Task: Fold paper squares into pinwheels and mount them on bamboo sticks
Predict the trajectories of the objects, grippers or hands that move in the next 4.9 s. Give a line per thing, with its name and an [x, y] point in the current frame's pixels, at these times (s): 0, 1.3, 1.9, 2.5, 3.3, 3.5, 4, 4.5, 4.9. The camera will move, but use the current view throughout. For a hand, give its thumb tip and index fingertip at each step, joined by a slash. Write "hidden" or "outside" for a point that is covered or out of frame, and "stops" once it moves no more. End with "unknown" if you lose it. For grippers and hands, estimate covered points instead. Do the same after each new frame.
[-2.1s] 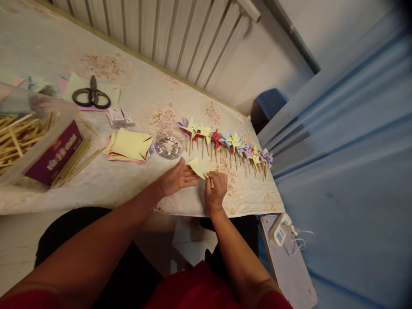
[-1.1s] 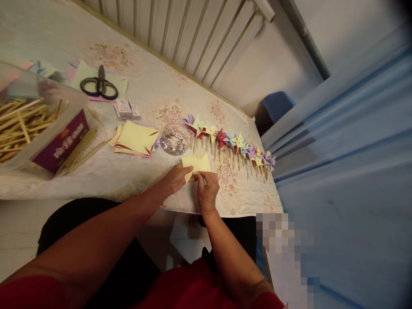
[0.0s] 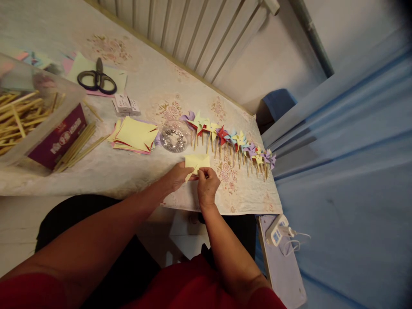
yellow paper square: [197, 165] [197, 164] [199, 173] [199, 174] [197, 165] stops
left hand: [199, 171]/[203, 161] [197, 172]/[199, 163] [194, 176]/[200, 171] [193, 178]/[199, 174] [199, 166]/[197, 166] [198, 166]/[198, 166] [196, 165]/[198, 164] [195, 165]/[196, 166] [195, 166]/[193, 169]
right hand: [202, 171]/[199, 172] [203, 170]/[202, 170] [202, 169]/[206, 172] [201, 174]/[197, 175] [199, 166]/[198, 166] [199, 166]/[197, 166] [210, 161]/[211, 161] [196, 181]/[193, 175] [197, 172]/[194, 173]

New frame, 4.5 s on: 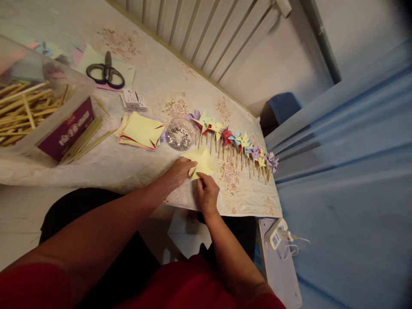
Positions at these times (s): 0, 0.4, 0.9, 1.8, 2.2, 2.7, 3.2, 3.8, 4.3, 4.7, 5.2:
yellow paper square: [202, 164] [202, 163] [202, 163] [202, 162] [202, 162] [205, 169] [204, 174] [211, 165] [204, 162] stops
left hand: [200, 164]/[201, 165] [199, 165]/[198, 168] [200, 166]/[200, 168] [200, 167]/[198, 169] [201, 167]/[198, 170] [201, 172]/[202, 171] [201, 176]/[199, 178] [205, 164]/[206, 164] [203, 164]/[203, 165] [202, 163]/[203, 162] [200, 162]/[200, 162]
right hand: [199, 180]/[197, 174] [201, 171]/[198, 172] [202, 170]/[198, 173] [201, 170]/[199, 173] [201, 170]/[198, 173] [217, 167]/[216, 170] [203, 173]/[202, 170] [210, 166]/[210, 162] [202, 164]/[201, 161] [202, 163]/[201, 161] [205, 182]/[204, 176]

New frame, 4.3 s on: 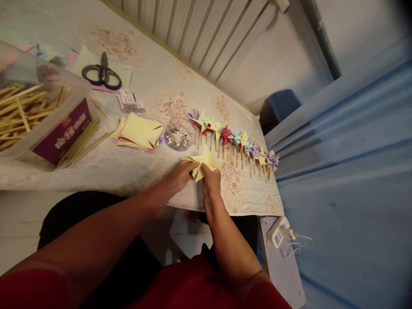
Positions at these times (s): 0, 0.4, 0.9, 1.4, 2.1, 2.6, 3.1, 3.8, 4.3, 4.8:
yellow paper square: [203, 162] [202, 162] [201, 163] [201, 162] [203, 162] [204, 162] [204, 163] [203, 163] [204, 173] [204, 176]
left hand: [203, 164]/[202, 165] [202, 163]/[203, 162] [200, 162]/[199, 162] [200, 163]/[199, 166] [202, 164]/[201, 167] [203, 165]/[201, 167] [202, 166]/[201, 167] [201, 166]/[200, 166] [204, 175]/[202, 172] [199, 176]/[200, 175]
right hand: [202, 164]/[201, 161] [202, 163]/[201, 161] [205, 182]/[204, 176] [201, 172]/[199, 172] [202, 167]/[201, 170] [201, 166]/[201, 172] [202, 166]/[202, 173] [212, 169]/[212, 171] [204, 170]/[207, 171] [212, 167]/[212, 164]

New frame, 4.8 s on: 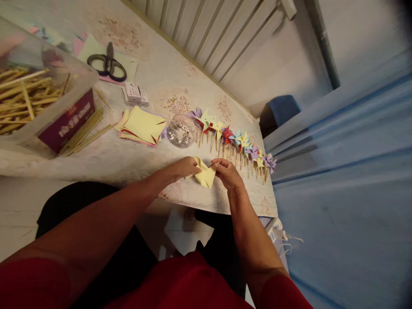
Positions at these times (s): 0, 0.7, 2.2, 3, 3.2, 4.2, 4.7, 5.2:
yellow paper square: [205, 173] [201, 176] [201, 163] stops
left hand: [200, 174]/[200, 172] [199, 177]/[201, 175] [205, 163]/[205, 163] [200, 160]/[198, 162] [202, 160]/[198, 163] [202, 163]/[200, 165] stops
right hand: [213, 165]/[212, 163] [203, 176]/[204, 179] [203, 162]/[203, 164] [201, 172]/[200, 169] [202, 168]/[200, 169] stops

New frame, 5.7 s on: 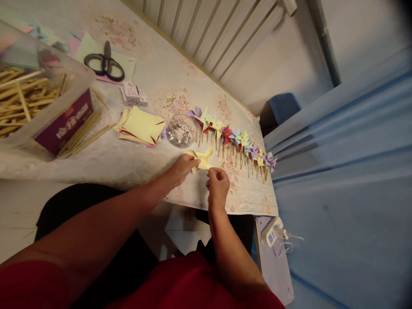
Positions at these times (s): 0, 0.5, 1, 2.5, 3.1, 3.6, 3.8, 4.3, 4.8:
small metal thumbtack: hidden hidden hidden hidden hidden [214, 138] [214, 166] hidden hidden
right hand: [212, 169]/[211, 170] [207, 167]/[208, 170] [203, 167]/[202, 167] [181, 134]/[178, 134] [179, 132]/[177, 133] [216, 139]/[215, 140] [217, 164]/[215, 165] [207, 180]/[204, 181] [207, 177]/[204, 179]

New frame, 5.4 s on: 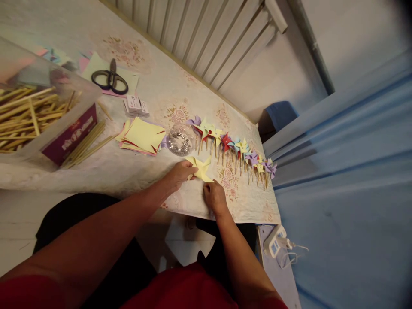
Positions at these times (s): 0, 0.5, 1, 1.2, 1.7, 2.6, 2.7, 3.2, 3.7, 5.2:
small metal thumbtack: hidden hidden [211, 175] [203, 171] [202, 172] [200, 172] [200, 172] [199, 171] hidden hidden
right hand: [207, 186]/[203, 190] [207, 187]/[204, 189] [213, 174]/[211, 176] [205, 172]/[203, 175] [205, 172]/[202, 175] [203, 174]/[200, 177] [203, 174]/[200, 177] [202, 172]/[200, 175] [201, 172]/[198, 174] [197, 171]/[196, 173]

